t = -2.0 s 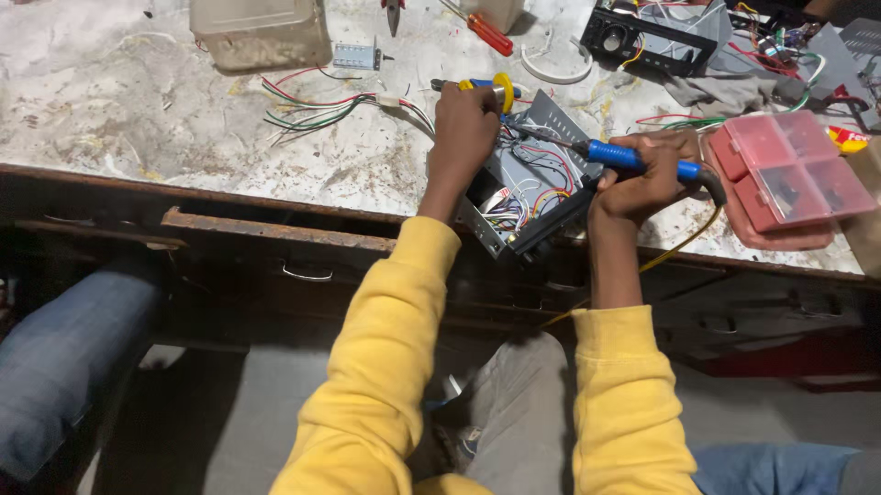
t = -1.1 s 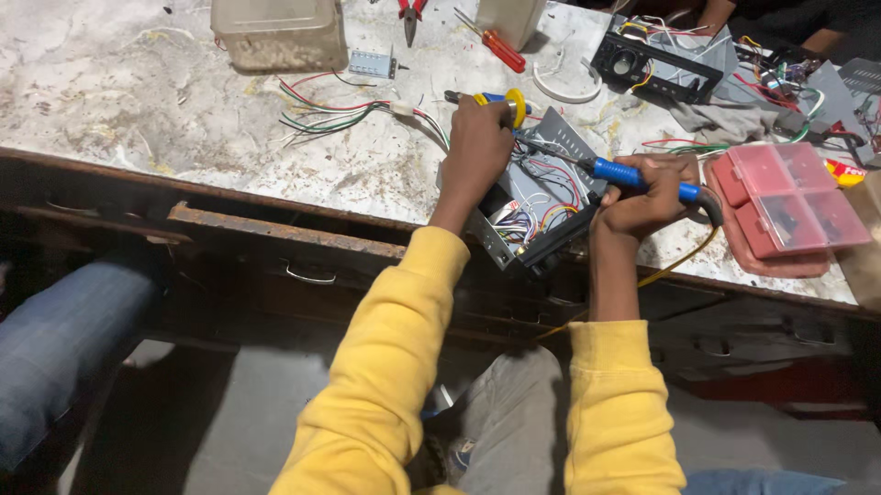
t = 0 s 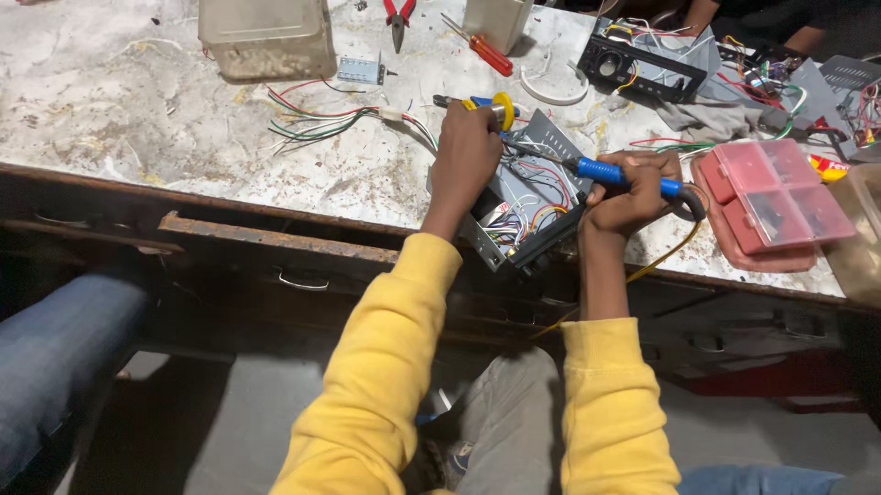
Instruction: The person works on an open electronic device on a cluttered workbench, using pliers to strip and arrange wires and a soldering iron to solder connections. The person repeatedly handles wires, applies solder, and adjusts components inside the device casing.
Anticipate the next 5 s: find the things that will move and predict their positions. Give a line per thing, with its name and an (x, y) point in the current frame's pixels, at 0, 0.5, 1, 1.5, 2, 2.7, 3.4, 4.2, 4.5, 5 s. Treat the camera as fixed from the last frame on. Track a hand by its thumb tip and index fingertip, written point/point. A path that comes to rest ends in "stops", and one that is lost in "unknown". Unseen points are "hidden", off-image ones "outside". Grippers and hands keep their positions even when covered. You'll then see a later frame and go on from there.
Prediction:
blue-handled soldering iron: (606, 173) (613, 175) (768, 288) (648, 297) (660, 281) stops
open car stereo chassis with wires: (523, 195) (523, 195) (523, 195) (523, 195) (553, 187) (517, 204) (526, 183) (547, 200) (535, 210) (529, 210)
left hand: (490, 131)/(493, 128) (488, 135)/(492, 128) (405, 93)/(404, 84) (442, 148)/(430, 142) (505, 144)/(489, 128) (492, 158)/(487, 130) (480, 174)/(483, 136) (556, 173)/(589, 131) (548, 183)/(565, 169) (546, 169)/(551, 170)
right hand: (636, 161)/(640, 163) (647, 167)/(652, 167) (810, 280)/(797, 290) (675, 288)/(671, 290) (700, 300)/(721, 312) (497, 164)/(494, 138) (647, 109)/(652, 106) (581, 183)/(588, 168) (568, 199)/(576, 189) (571, 183)/(579, 174)

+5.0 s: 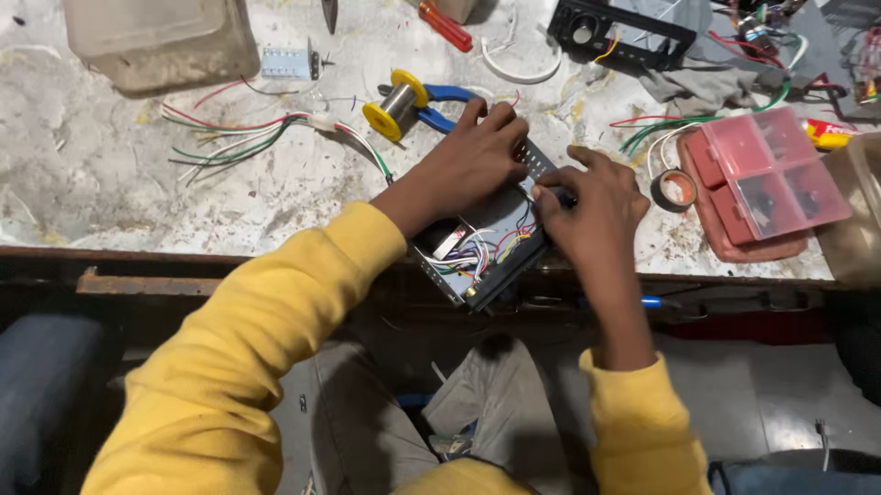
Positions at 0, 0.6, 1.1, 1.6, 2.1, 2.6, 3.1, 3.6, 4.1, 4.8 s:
open car stereo chassis with wires: (493, 227) (478, 218) (471, 213) (476, 211) (489, 207) (431, 104) outside outside outside outside
open car stereo chassis with wires: (856, 41) (856, 41) (856, 41) (856, 41) (856, 41) (856, 41) (856, 41) (856, 41) outside outside
left hand: (509, 179)/(517, 177) (480, 279)/(468, 227) (484, 275)/(454, 268) (430, 199)/(417, 183) (453, 251)/(433, 294) (303, 177)/(303, 176) (319, 3)/(305, 20) (332, 21)/(321, 35) (353, 87)/(342, 105) (377, 74)/(358, 97)
right hand: (538, 196)/(548, 184) (526, 208)/(528, 202) (525, 206)/(526, 200) (529, 203)/(527, 195) (592, 170)/(605, 180) (669, 84)/(729, 35) (657, 97)/(705, 34) (652, 91)/(695, 28) (862, 33)/outside outside

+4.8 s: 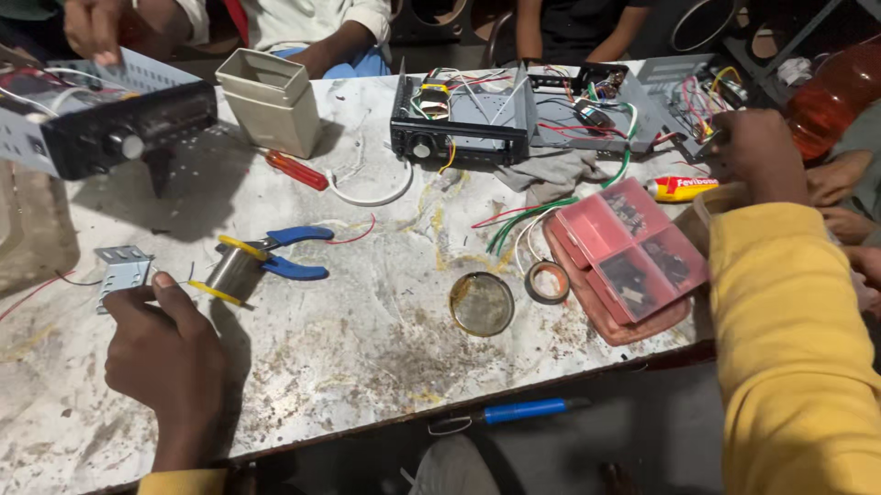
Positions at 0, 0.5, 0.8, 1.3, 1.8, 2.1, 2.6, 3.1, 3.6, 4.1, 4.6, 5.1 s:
open car stereo chassis with wires: (692, 99) (701, 69) (726, 32) (845, 10) (542, 267) outside (213, 450) (172, 480) stops
left hand: (163, 278)/(154, 299) (170, 280)/(158, 301) (178, 277)/(162, 299) (165, 276)/(155, 294) (134, 472)/(244, 417) (57, 460)/(114, 454) (4, 457)/(41, 467) (29, 436)/outside (161, 373)/(164, 363) (154, 366)/(154, 364) (179, 368)/(168, 372) (191, 374)/(192, 358)
right hand: (715, 148)/(714, 127) (748, 119)/(747, 118) (764, 104)/(755, 96) (834, 202)/(832, 184) (615, 442)/(619, 418) outside outside (273, 484)/(298, 483) (200, 363)/(207, 352) (199, 368)/(202, 351) (193, 376)/(206, 365) (222, 353)/(226, 350)

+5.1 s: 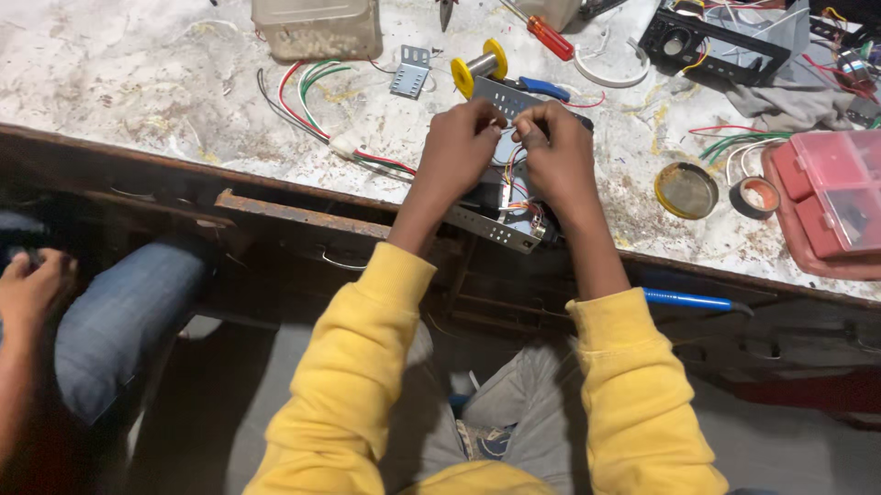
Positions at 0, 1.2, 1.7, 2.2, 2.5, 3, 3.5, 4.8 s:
round metal flux tin: (686, 190) (686, 190) (690, 181) (582, 99) (559, 99) (559, 99) (550, 102) (549, 102)
left hand: (501, 126)/(499, 119) (501, 111)/(489, 110) (514, 114)/(504, 114) (510, 113)/(501, 117) (507, 111)/(500, 110) (511, 118)/(501, 114) (508, 119)/(500, 113) (507, 126)/(497, 116)
right hand: (524, 121)/(523, 123) (613, 249)/(637, 227) (659, 199)/(742, 153) (543, 126)/(614, 53) (524, 129)/(582, 61) (529, 134)/(577, 61) (530, 134)/(561, 61) (531, 136)/(557, 53)

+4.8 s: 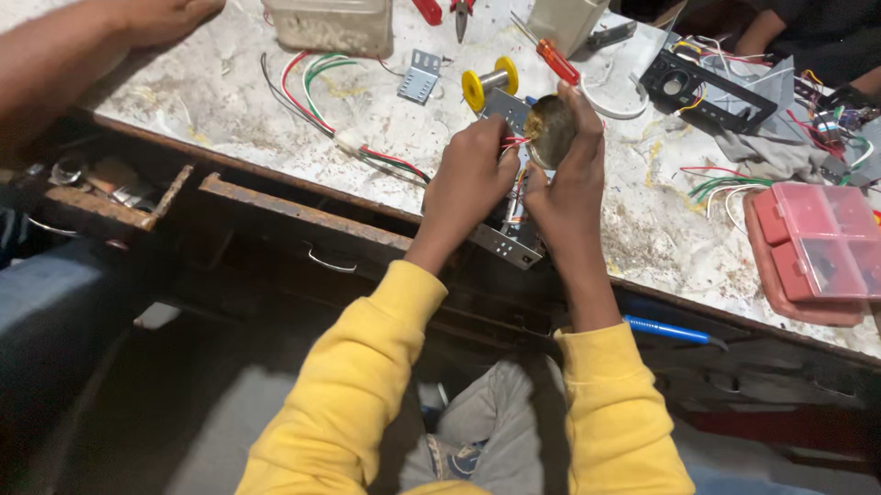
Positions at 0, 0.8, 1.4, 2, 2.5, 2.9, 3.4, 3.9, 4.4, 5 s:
round metal flux tin: (551, 132) (558, 128) (540, 135) (539, 139) (536, 139) (535, 142) (537, 138) (544, 135) (555, 135) (541, 132)
left hand: (511, 150)/(502, 140) (516, 144)/(509, 154) (502, 133)/(499, 163) (513, 126)/(519, 148) (511, 121)/(515, 141) (506, 123)/(509, 142) (513, 127)/(500, 138) (502, 129)/(492, 122) (513, 127)/(504, 128) (522, 136)/(511, 141)
right hand: (535, 164)/(573, 88) (534, 160)/(589, 86) (522, 165)/(557, 96) (522, 168)/(558, 97) (520, 171)/(552, 100) (518, 171)/(552, 100) (520, 170)/(553, 100) (524, 165)/(569, 98) (526, 162)/(578, 101) (525, 164)/(558, 99)

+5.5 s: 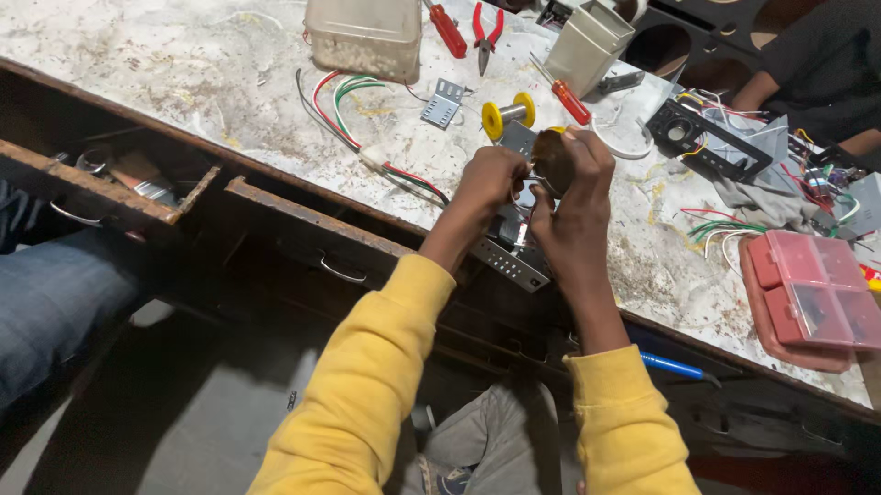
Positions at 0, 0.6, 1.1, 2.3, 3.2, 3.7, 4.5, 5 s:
round metal flux tin: (553, 159) (556, 160) (571, 162) (623, 227) (631, 219) stops
yellow spool of solder wire: (508, 115) (508, 115) (508, 115) (508, 115) (679, 145) (716, 273) (713, 266) (709, 243)
left hand: (525, 163)/(521, 185) (521, 164)/(521, 178) (529, 159)/(524, 163) (500, 151)/(497, 154) (510, 152)/(502, 146) (519, 151)/(512, 150) (648, 274)/(646, 252) (645, 295)/(652, 287)
right hand: (535, 191)/(568, 134) (534, 191)/(576, 132) (547, 185)/(599, 136) (619, 220)/(665, 201) (647, 185)/(699, 139) (684, 299)/(704, 279) (704, 271)/(716, 247) (694, 228)/(725, 223)

